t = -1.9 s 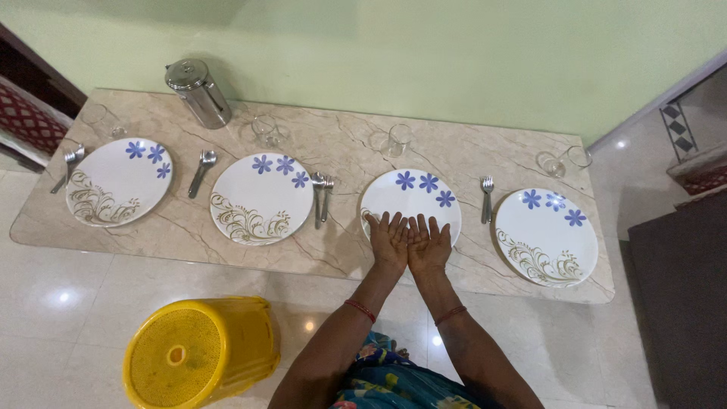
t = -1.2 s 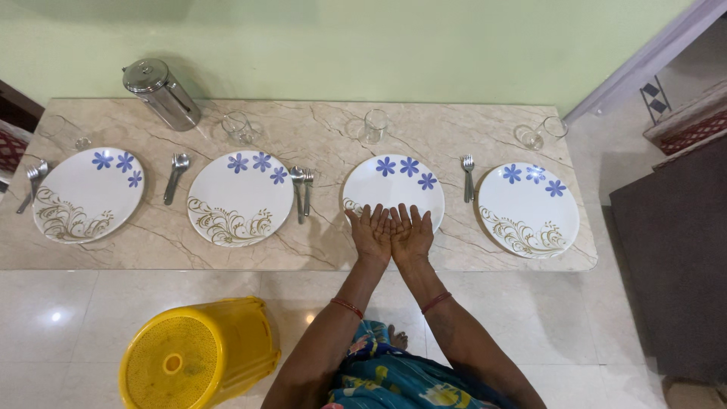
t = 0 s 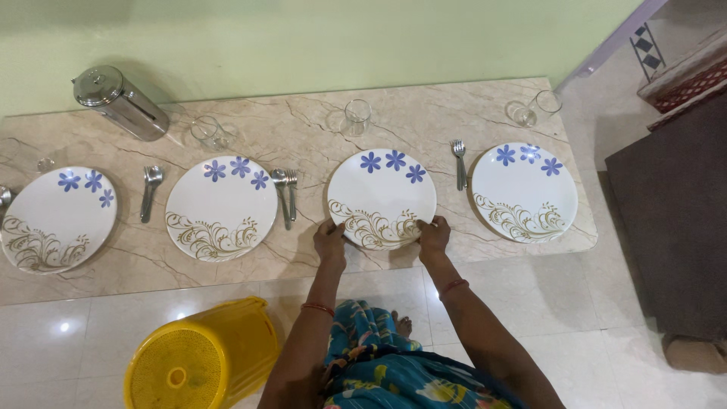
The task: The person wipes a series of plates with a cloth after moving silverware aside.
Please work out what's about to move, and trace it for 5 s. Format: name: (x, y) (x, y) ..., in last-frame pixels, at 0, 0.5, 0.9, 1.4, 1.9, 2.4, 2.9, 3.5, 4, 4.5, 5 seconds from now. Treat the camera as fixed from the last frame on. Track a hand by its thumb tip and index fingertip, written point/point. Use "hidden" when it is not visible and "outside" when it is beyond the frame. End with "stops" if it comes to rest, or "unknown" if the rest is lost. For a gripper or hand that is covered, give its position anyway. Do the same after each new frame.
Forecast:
white floral plate: (382, 199) (372, 205) (371, 206) (372, 206) (372, 206) (372, 205) (368, 204) (368, 204) (367, 205) (368, 206) hidden
white floral plate: (524, 192) (524, 192) (524, 192) (524, 192) (524, 192) (532, 200) (531, 201) (470, 194) (392, 203) (381, 205) (373, 205)
left hand: (343, 224)/(339, 220) (333, 233)/(330, 228) (333, 235)/(329, 229) (335, 232)/(331, 230) (332, 233)/(328, 230) (334, 235)/(331, 233) (334, 237)/(331, 235) (331, 236)/(330, 234) (326, 231)/(334, 234) (342, 236)/(336, 235) (342, 237)/(334, 240)
right hand: (416, 221)/(424, 219) (409, 228)/(417, 225) (408, 227)/(416, 222) (410, 226)/(418, 229) (474, 229)/(479, 232) (505, 229)/(501, 229) (509, 230)/(517, 233) (470, 244)/(479, 243) (415, 241)/(421, 237) (406, 238)/(410, 238) (400, 237)/(411, 248)

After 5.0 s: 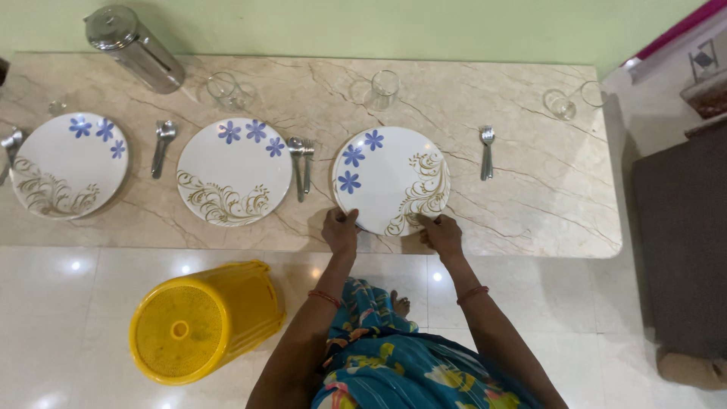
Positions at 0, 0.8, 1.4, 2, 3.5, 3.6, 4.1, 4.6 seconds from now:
white floral plate: (234, 172) (234, 172) (283, 174) (390, 183) (402, 178) stops
left hand: (357, 209)/(350, 212) (246, 210)/(258, 213) (279, 217)/(279, 230) (357, 207)/(353, 218) (319, 182)/(303, 182) (322, 179)/(302, 180) (314, 175)/(306, 176) (314, 187)/(305, 187)
right hand: (418, 217)/(427, 229) (430, 216)/(431, 218) (435, 214)/(437, 216) (458, 207)/(437, 217) (446, 212)/(439, 224) (449, 215)/(440, 223) (448, 220)/(439, 225) (447, 222)/(438, 227)

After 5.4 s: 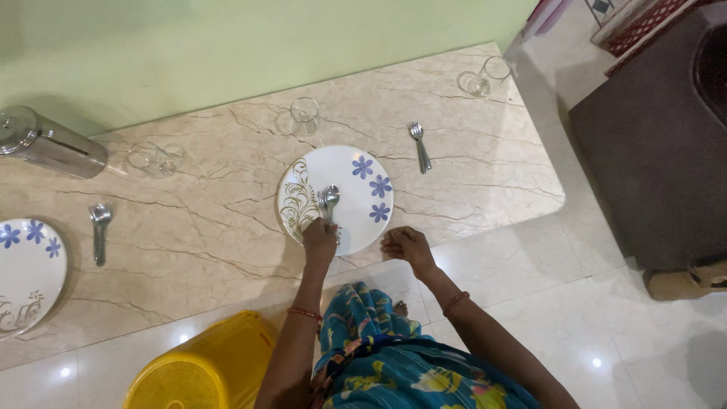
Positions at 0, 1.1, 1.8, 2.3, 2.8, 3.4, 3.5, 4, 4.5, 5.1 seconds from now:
white floral plate: (336, 200) (336, 200) (339, 209) (321, 214) (305, 217) (298, 214) stops
steel spoon and fork set: (331, 208) (333, 203) (333, 203) (333, 203) (333, 203) (291, 209) (293, 210) (304, 211) (356, 208) (365, 214)
steel spoon and fork set: (420, 147) (420, 147) (420, 147) (420, 147) (420, 147) (420, 147) (420, 147) (420, 147) (435, 155) (420, 160)
crumpled white cloth: hidden (476, 155) (469, 174) (470, 206) (471, 211) (465, 205) (466, 206) (467, 211) stops
left hand: (335, 223)/(330, 227) (321, 244)/(321, 247) (306, 248)/(305, 251) (283, 249)/(280, 252) (268, 253)/(266, 255) (307, 233)/(293, 239) (305, 232)/(293, 238) (299, 236)/(294, 241) (344, 226)/(345, 228) (363, 227)/(361, 224)
right hand: (395, 232)/(389, 235) (434, 181)/(440, 173) (476, 178)/(481, 164) (473, 211)/(480, 195) (456, 213)/(477, 193) (451, 208)/(472, 189) (451, 209)/(473, 191) (452, 213)/(474, 194) (426, 178)/(441, 156) (418, 171)/(427, 164)

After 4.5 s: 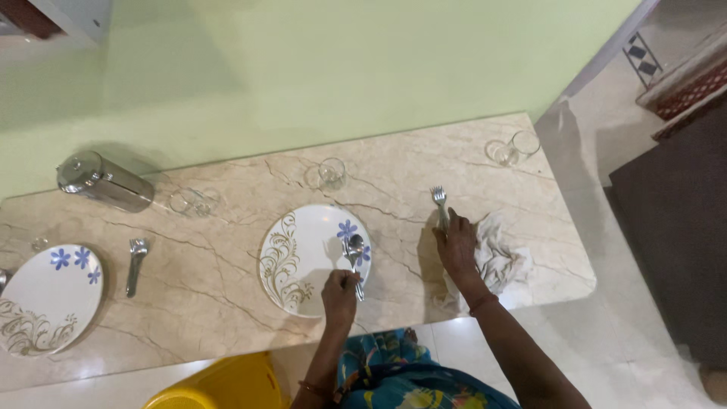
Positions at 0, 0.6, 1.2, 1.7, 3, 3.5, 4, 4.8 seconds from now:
steel spoon and fork set: (354, 264) (367, 268) (387, 278) (377, 283) (222, 283) (207, 293) stops
steel spoon and fork set: (442, 209) (430, 211) (393, 276) (383, 282) (226, 283) (213, 291) stops
clear drinking glass: (332, 174) (332, 174) (332, 174) (332, 174) (332, 174) (332, 174) (315, 184) (236, 187)
crumpled white cloth: (491, 261) (491, 261) (491, 261) (491, 261) (475, 258) (468, 265) (465, 265) (474, 260)
left hand: (352, 274)/(353, 276) (370, 276)/(369, 273) (387, 287)/(390, 287) (380, 287)/(380, 283) (224, 295)/(219, 292) (310, 219)/(282, 200) (331, 192)/(303, 168) (254, 188)/(218, 179)
right hand: (435, 230)/(450, 208) (430, 221)/(439, 215) (397, 279)/(400, 280) (389, 287)/(384, 280) (433, 259)/(450, 234) (427, 265)/(444, 240) (425, 266)/(444, 240) (438, 261)/(455, 237)

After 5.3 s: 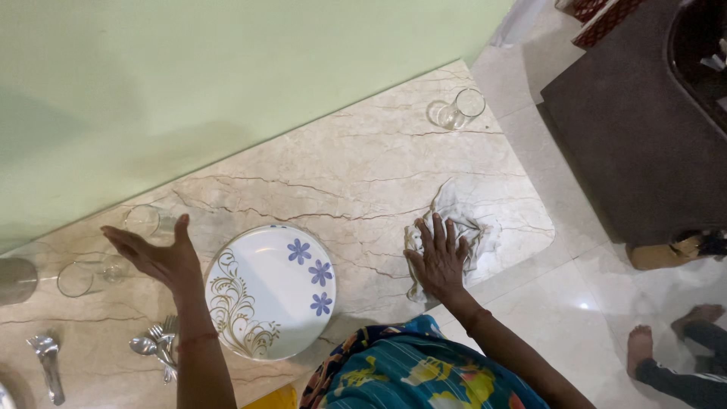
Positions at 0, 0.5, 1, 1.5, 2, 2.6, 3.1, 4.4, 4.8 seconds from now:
clear drinking glass: (465, 108) (465, 108) (435, 113) (236, 172) (180, 181) (186, 181) (180, 186) stops
crumpled white cloth: (450, 243) (424, 246) (424, 246) (424, 246) (424, 246) (424, 246) (424, 246) (429, 209) (463, 149)
left hand: (188, 213)/(100, 227) (244, 315)/(191, 312) (240, 357)/(194, 359) (268, 363)/(194, 371) (278, 369)/(206, 359) (285, 363)/(215, 356) (281, 362)/(214, 355) (238, 347)/(230, 354) (232, 344)/(225, 346)
right hand: (407, 253)/(421, 222) (441, 125)/(486, 80) (421, 123)/(437, 88) (230, 194)/(215, 153) (178, 204)/(152, 171) (181, 209)/(151, 171) (298, 241)/(300, 202) (398, 233)/(399, 204) (422, 154)/(436, 130)

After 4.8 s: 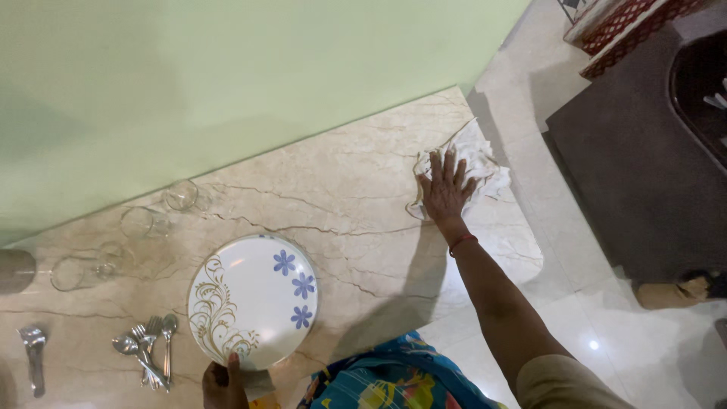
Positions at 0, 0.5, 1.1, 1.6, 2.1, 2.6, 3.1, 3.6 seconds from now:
crumpled white cloth: (460, 174) (441, 121) (489, 181) (425, 257) (450, 236) (406, 132) (323, 195) (364, 292)
right hand: (420, 177)/(434, 155) (403, 134)/(411, 110) (466, 176)/(482, 157) (382, 269)/(399, 239) (419, 244)/(430, 217) (377, 141)/(393, 119) (314, 229)/(307, 203) (371, 341)/(354, 312)

